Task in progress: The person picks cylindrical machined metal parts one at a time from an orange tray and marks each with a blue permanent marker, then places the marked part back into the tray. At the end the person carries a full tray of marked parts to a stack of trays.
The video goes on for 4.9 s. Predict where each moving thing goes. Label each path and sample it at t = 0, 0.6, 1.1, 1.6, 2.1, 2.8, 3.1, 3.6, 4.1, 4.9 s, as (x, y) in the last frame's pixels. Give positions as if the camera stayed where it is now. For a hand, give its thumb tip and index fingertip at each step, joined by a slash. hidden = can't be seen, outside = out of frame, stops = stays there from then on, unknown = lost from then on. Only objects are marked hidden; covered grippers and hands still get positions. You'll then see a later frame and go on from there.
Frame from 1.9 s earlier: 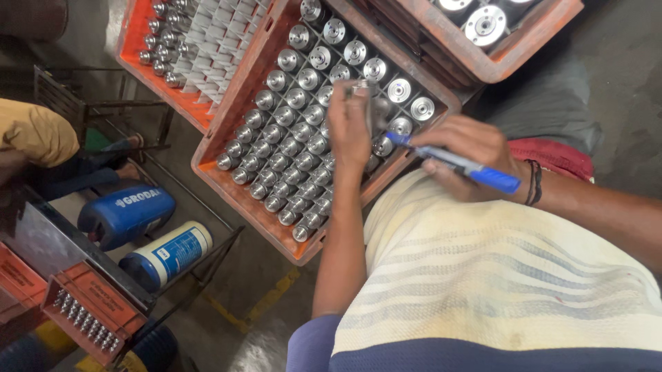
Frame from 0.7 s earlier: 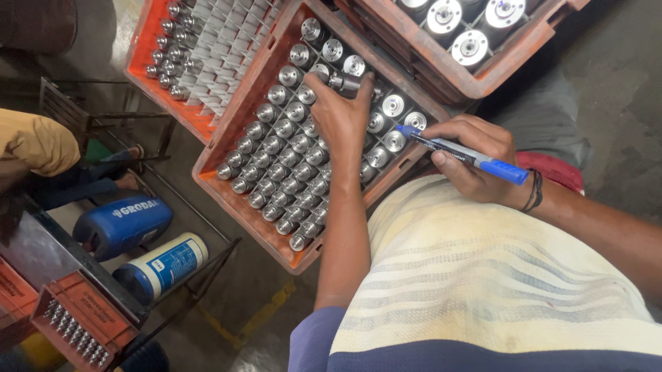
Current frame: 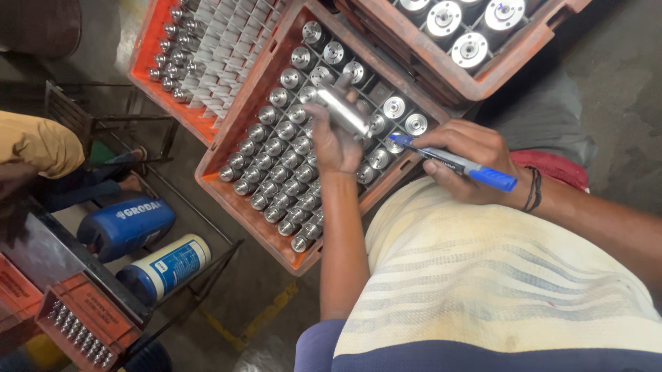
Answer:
blue permanent marker: (455, 162) (429, 177) (455, 151) (449, 144) (428, 165) (417, 161) (430, 139) (413, 155) (408, 154) (422, 127)
cylindrical metal part: (342, 111) (360, 124) (363, 101) (372, 87) stops
cylindrical metal part: (339, 93) (339, 93) (334, 92) (329, 91) (309, 95) (352, 114) (336, 89) hidden hidden (336, 89)
cylindrical metal part: (354, 72) (354, 72) (354, 72) (354, 72) (354, 72) (354, 72) (354, 72) (319, 79) (349, 108) (350, 68)
left hand: (302, 103)/(328, 73) (331, 100)/(364, 88) (371, 97)/(362, 91) (345, 89)/(324, 99) (299, 95)/(312, 74) (339, 92)/(347, 88) (352, 92)/(324, 74) (307, 68)/(323, 52) (345, 87)/(344, 79) (323, 79)/(298, 72)
right hand: (429, 162)/(421, 143) (409, 171)/(397, 155) (427, 153)/(420, 133) (423, 143)/(416, 125) (408, 159)/(399, 145) (400, 156)/(390, 140) (405, 139)/(399, 119) (392, 150)/(383, 132) (389, 149)/(377, 131) (398, 128)/(392, 109)

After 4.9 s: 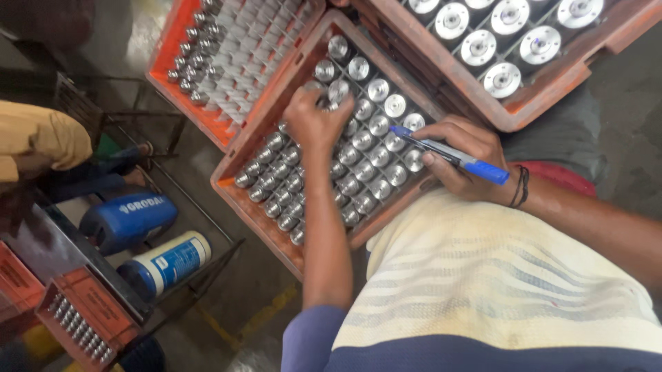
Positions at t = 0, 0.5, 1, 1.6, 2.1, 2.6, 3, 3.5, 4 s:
blue permanent marker: (450, 154) (420, 183) (436, 160) (443, 164) (433, 170) (443, 155) (446, 150) (434, 161) (439, 151)
cylindrical metal part: (338, 92) (367, 126) (340, 101) (343, 95) stops
cylindrical metal part: (359, 68) (359, 68) (359, 68) (342, 84) (373, 123) (359, 69) stops
cylindrical metal part: (325, 70) (325, 70) (325, 70) (325, 70) (325, 70) (325, 70) (313, 80) (366, 120) (329, 84)
left hand: (348, 96)/(323, 87) (348, 103)/(368, 93) (352, 96)/(341, 90) (341, 77)/(330, 61) (367, 97)/(373, 88) (359, 78)/(333, 60) (322, 63)/(303, 57) (348, 93)/(369, 89) (347, 81)/(323, 69)
right hand: (426, 154)/(421, 134) (407, 172)/(394, 158) (411, 163)/(403, 146) (418, 160)/(411, 142) (418, 164)/(409, 147) (422, 154)/(416, 135) (417, 152)/(412, 133) (406, 166)/(396, 150) (415, 154)/(409, 136)

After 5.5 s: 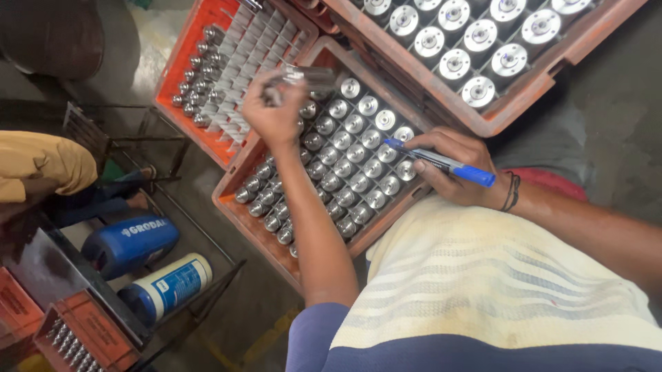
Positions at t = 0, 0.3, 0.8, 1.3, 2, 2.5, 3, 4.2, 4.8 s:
blue permanent marker: (440, 161) (418, 158) (423, 167) (443, 179) (366, 142) (332, 189) hidden (45, 318) outside
orange tray of metal parts: (329, 165) (329, 165) (329, 165) (329, 165) (308, 156) (290, 191) (255, 234) (88, 351) outside
cylindrical metal part: (308, 80) (356, 121) (357, 126) (330, 71) hidden hidden hidden hidden hidden
left hand: (311, 70)/(296, 52) (334, 97)/(359, 90) (345, 102)/(357, 97) (314, 105)/(307, 82) (240, 234)/(233, 233) (234, 255)/(232, 245) (209, 277)/(218, 266) outside outside
right hand: (414, 164)/(407, 147) (398, 165)/(386, 150) (403, 164)/(394, 148) (420, 177)/(415, 160) (355, 146)/(335, 130) (335, 208)/(283, 160) (188, 195)/(148, 158) (48, 331)/(46, 317) outside

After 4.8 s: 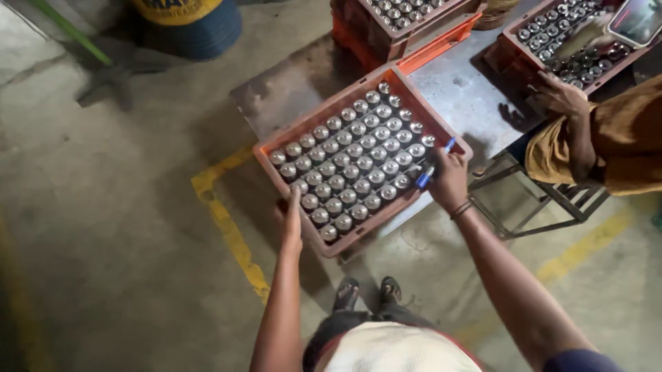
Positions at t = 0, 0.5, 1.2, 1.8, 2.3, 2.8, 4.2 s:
blue permanent marker: (435, 163) (418, 175) (368, 91) (340, 55) (365, 227) hidden outside
orange tray of metal parts: (357, 160) (359, 165) (323, 90) (299, 63) (290, 68) (290, 68) hidden
orange tray of metal parts: (355, 173) (361, 181) (326, 108) (304, 82) (292, 89) (292, 89) hidden
left hand: (302, 182)/(291, 180) (317, 226)/(313, 213) (278, 126)/(280, 126) (258, 90)/(258, 102) (262, 175)/(267, 179) (312, 329)/(305, 325) outside
right hand: (419, 162)/(425, 147) (406, 180)/(408, 172) (354, 94)/(358, 80) (322, 59)/(328, 42) (357, 212)/(365, 200) outside outside

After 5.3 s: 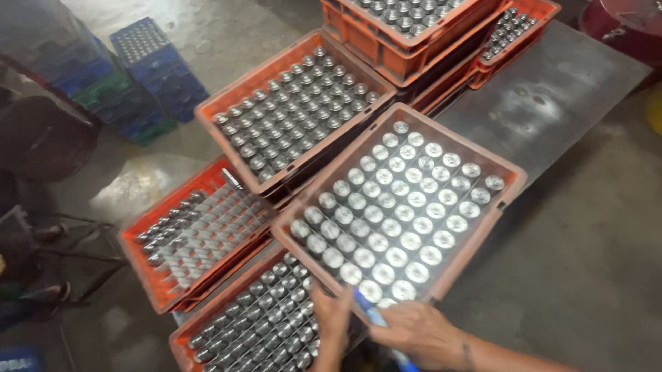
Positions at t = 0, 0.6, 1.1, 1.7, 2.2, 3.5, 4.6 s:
blue permanent marker: (383, 329) (475, 248) outside outside outside outside (325, 363)
orange tray of metal parts: (398, 212) (355, 317) outside outside outside outside outside
left hand: (353, 284)/(328, 262) outside/(291, 346) outside outside outside outside outside
right hand: (388, 345)/(375, 330) (432, 246)/(465, 223) (392, 367)/(414, 356) outside outside outside (304, 370)/(303, 357)

